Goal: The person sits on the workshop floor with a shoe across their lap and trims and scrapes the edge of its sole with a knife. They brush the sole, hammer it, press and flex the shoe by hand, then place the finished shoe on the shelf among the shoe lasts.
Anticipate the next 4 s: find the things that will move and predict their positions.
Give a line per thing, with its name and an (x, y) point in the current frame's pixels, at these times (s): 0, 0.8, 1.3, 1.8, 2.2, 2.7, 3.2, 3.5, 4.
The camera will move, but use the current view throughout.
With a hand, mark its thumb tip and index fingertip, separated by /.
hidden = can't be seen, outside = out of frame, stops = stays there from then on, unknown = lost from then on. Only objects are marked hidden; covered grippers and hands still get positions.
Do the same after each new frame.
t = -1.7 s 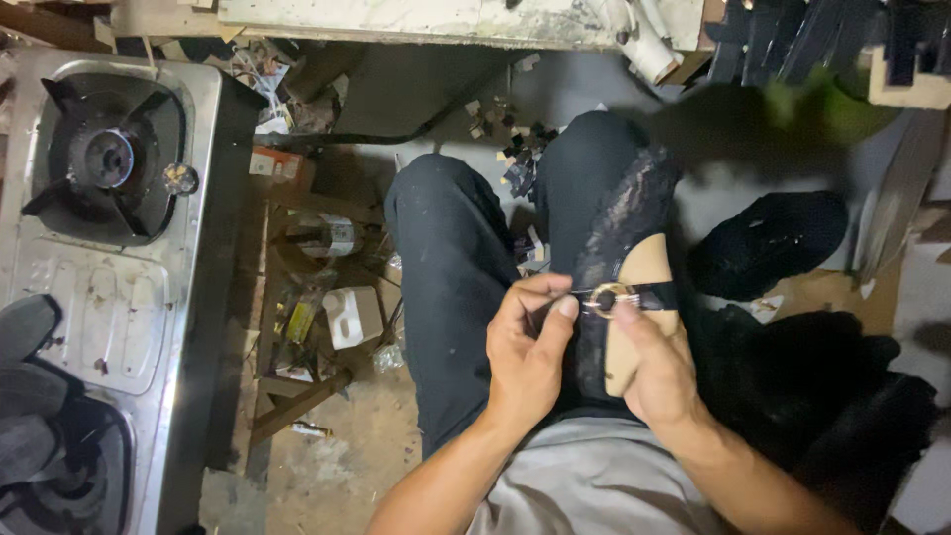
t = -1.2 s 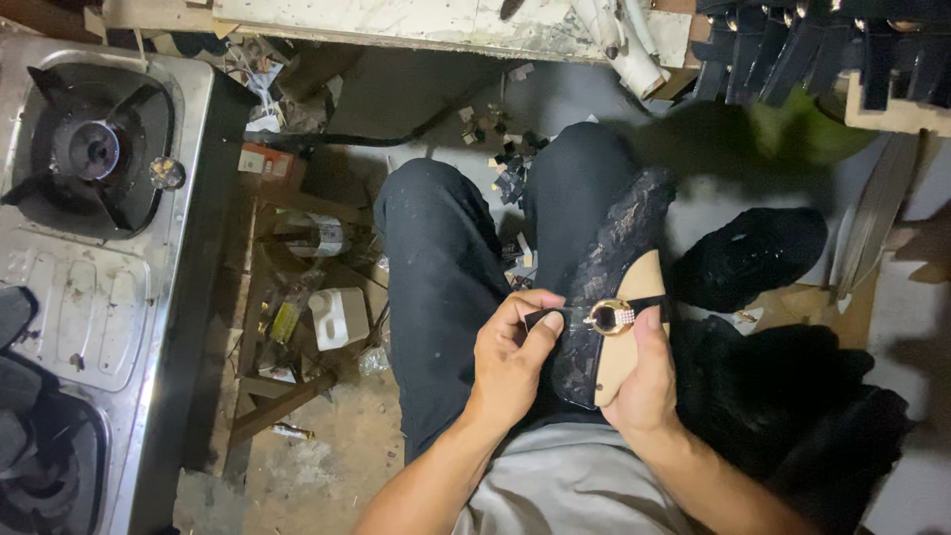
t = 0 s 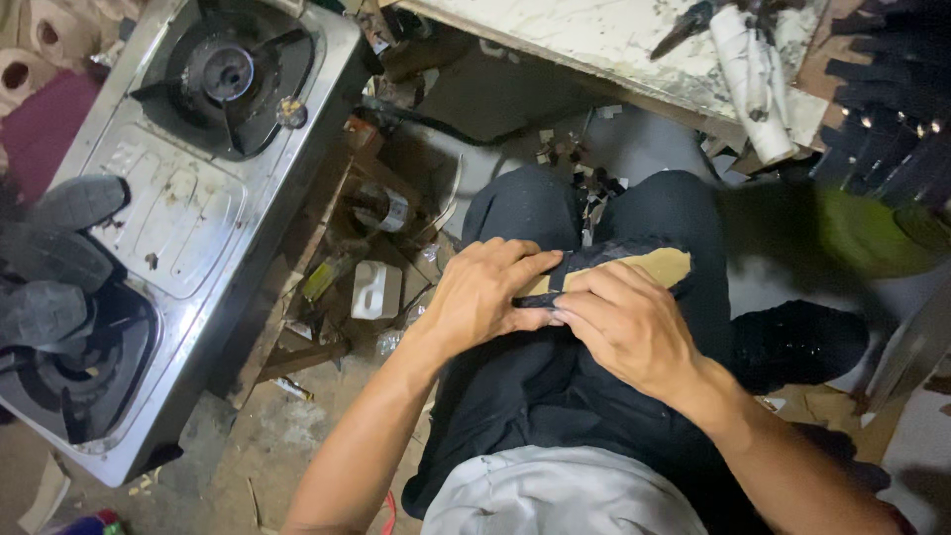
black lace shoe with gold buckle: (602, 273) (594, 279) (594, 281) (588, 289) (596, 281) (594, 278) (592, 280) (602, 276) (601, 274)
hammer with white wrapped handle: (744, 74) (744, 74) (744, 74) (744, 74) (744, 74) (744, 74) (744, 74) (746, 52) (774, 67)
left hand: (549, 322)/(555, 255) (562, 329)/(537, 264) (560, 330)/(532, 274) (563, 327)/(535, 276) (563, 308)/(543, 259) (558, 308)/(542, 259) (559, 302)/(541, 256) (560, 299)/(543, 254) (557, 289)/(542, 250)
right hand: (565, 323)/(562, 303) (568, 311)/(567, 296) (575, 321)/(572, 304) (575, 308)/(587, 252) (608, 231)/(622, 187) (584, 291)/(583, 272) (612, 233)/(612, 223) (715, 118)/(757, 86) (741, 123)/(768, 67)

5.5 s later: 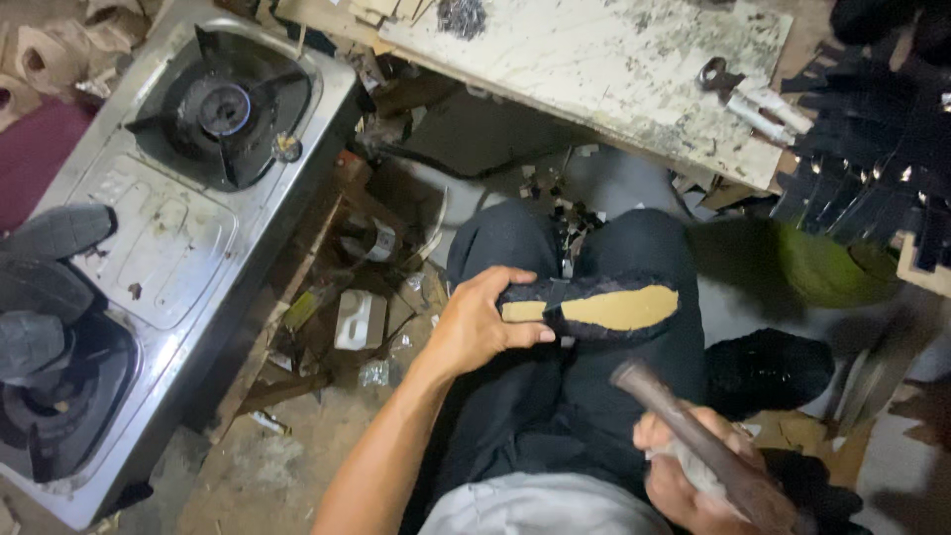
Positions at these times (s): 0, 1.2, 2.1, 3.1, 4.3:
black lace shoe with gold buckle: (587, 308) (527, 256) (499, 266) (511, 299) (567, 325)
hammer with white wrapped handle: (698, 458) (690, 388) (638, 462) (658, 112) (660, 90)
left hand: (547, 336)/(527, 275) (478, 259)/(552, 266) (453, 252)/(512, 246) (463, 308)/(538, 318) (549, 330)/(566, 308)
right hand: (611, 419)/(617, 401) (679, 423)/(710, 380) (615, 471)/(622, 432) (660, 163)/(669, 105) (579, 434)/(572, 402)

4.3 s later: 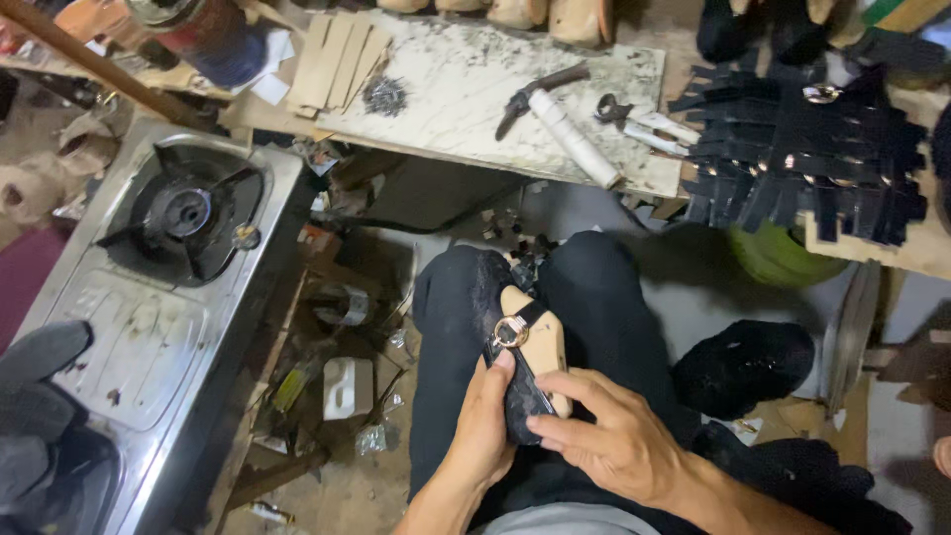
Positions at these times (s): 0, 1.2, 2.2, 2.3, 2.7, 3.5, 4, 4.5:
black lace shoe with gold buckle: (520, 345) (514, 321) (514, 321) (514, 321) (514, 321) (539, 301) (527, 304) (535, 300)
tan cardboard strip: hidden hidden (172, 129) (153, 160) (275, 236) (552, 302) (533, 306) (539, 301)
left hand: (506, 353)/(523, 330) (325, 62)/(306, 61) (178, 138)/(155, 130) (163, 164)/(139, 161) (244, 277)/(239, 267) (460, 305)/(467, 279) (484, 314)/(472, 278) (489, 309)/(473, 286)
right hand: (551, 448)/(534, 417) (553, 386)/(551, 370) (529, 371)/(526, 357) (527, 373)/(525, 359) (563, 374)/(562, 340) (606, 295)/(601, 283) (584, 297)/(579, 284) (576, 187)/(588, 163)

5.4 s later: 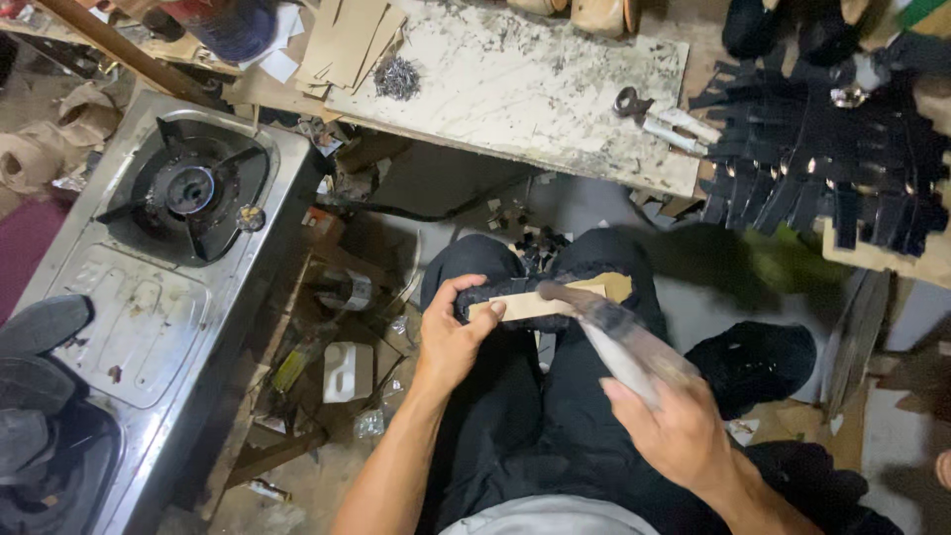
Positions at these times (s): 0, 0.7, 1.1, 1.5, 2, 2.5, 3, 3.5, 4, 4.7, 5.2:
black lace shoe with gold buckle: (544, 300) (531, 301) (541, 300) (548, 302) (575, 382) (532, 293) (644, 131) outside outside stops
hammer with white wrapped handle: (624, 357) (680, 361) (638, 343) (569, 350) (558, 133) (569, 121) stops
wooden shoe last: (602, 15) (602, 15) (602, 15) (602, 15) (602, 15) (602, 15) (602, 15) (602, 15) outside (532, 240) (172, 79)
left hand: (499, 308)/(483, 285) (489, 309)/(476, 286) (475, 297)/(476, 283) (458, 283)/(482, 286) (541, 428)/(548, 353) (541, 369)/(497, 284) (517, 316)/(517, 272) (514, 293)/(521, 267) (519, 295)/(526, 270) (513, 275)/(514, 265) (152, 117)/(130, 106)
right hand: (605, 390)/(613, 356) (650, 385)/(664, 350) (634, 383)/(645, 347) (567, 369)/(578, 332) (576, 174)/(574, 134) (586, 269)/(605, 220) (670, 144)/(701, 82) outside outside (554, 274)/(561, 216) (533, 308)/(531, 266)

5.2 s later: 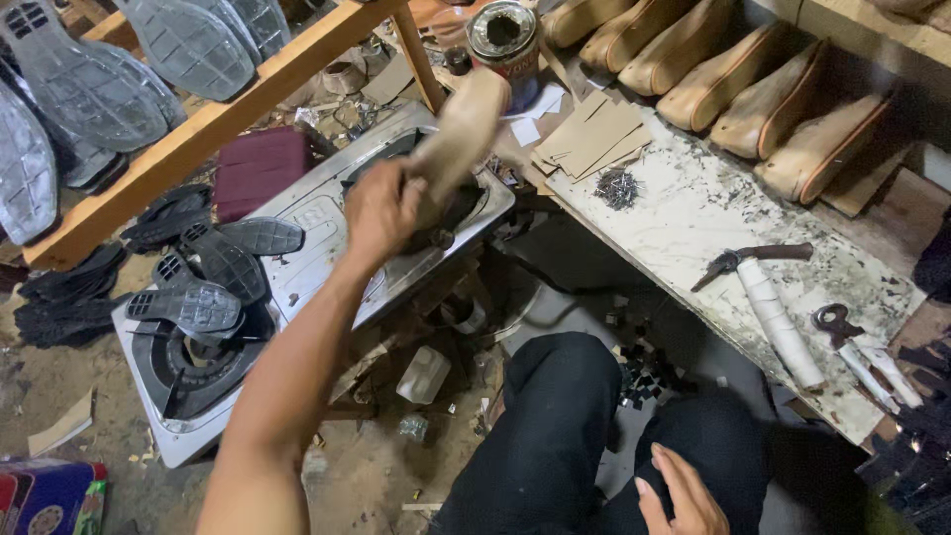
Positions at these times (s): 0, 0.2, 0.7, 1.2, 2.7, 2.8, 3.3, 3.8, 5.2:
wooden shoe last: (453, 141) (427, 127) (382, 187) (403, 237) (570, 455) (575, 459) (604, 462) (597, 407) (630, 484)
black lace shoe upper: hidden hidden hidden hidden outside outside (783, 492) (567, 396) (618, 480)
left hand: (434, 176)/(422, 160) (420, 130)/(407, 126) (381, 161)/(373, 168) (388, 245)/(374, 232) (548, 427)/(548, 403) (550, 422)/(550, 399) (558, 450)/(578, 404) (505, 380)/(536, 385) (547, 433)/(559, 421)
right hand: (635, 471)/(652, 429) (630, 470)/(645, 435) (631, 472)/(638, 444) (624, 481)/(632, 450) outside outside outside (674, 472)/(681, 451) outside

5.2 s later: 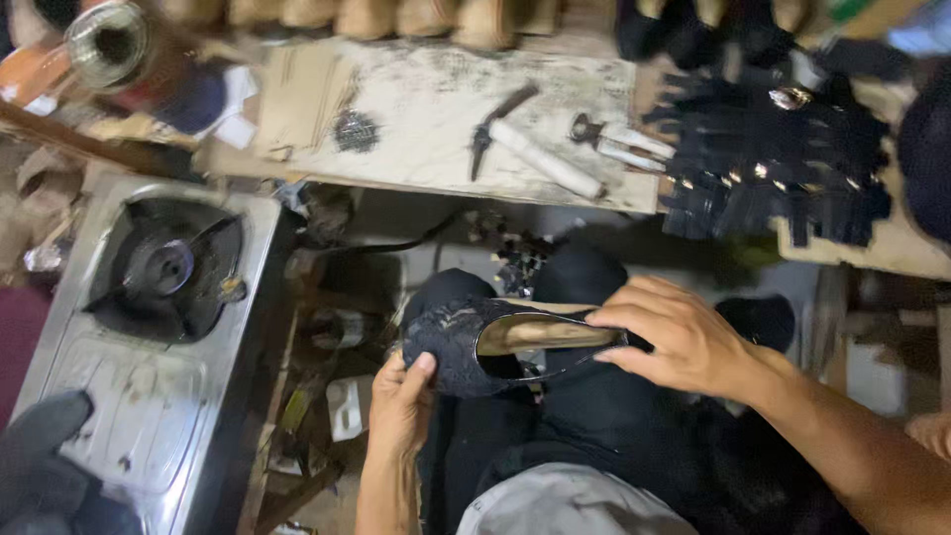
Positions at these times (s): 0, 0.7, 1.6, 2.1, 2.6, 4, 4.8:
wooden shoe last: (528, 339) (529, 337) (516, 377) (521, 385) (520, 395) (549, 404) (559, 428)
black lace shoe upper: (498, 346) (514, 338) (508, 364) (516, 364) (541, 405) (550, 369) (560, 415)
left hand: (430, 356)/(436, 339) (429, 332)/(425, 340) (397, 382)/(398, 383) (403, 382)/(406, 383) (426, 372)/(436, 365) (554, 387)/(565, 334) (553, 455)/(560, 392)
right hand: (608, 360)/(597, 318) (595, 354)/(594, 321) (599, 384)/(592, 335) (614, 395)/(606, 348) (635, 451)/(607, 375) (567, 379)/(557, 320) (589, 460)/(578, 413)

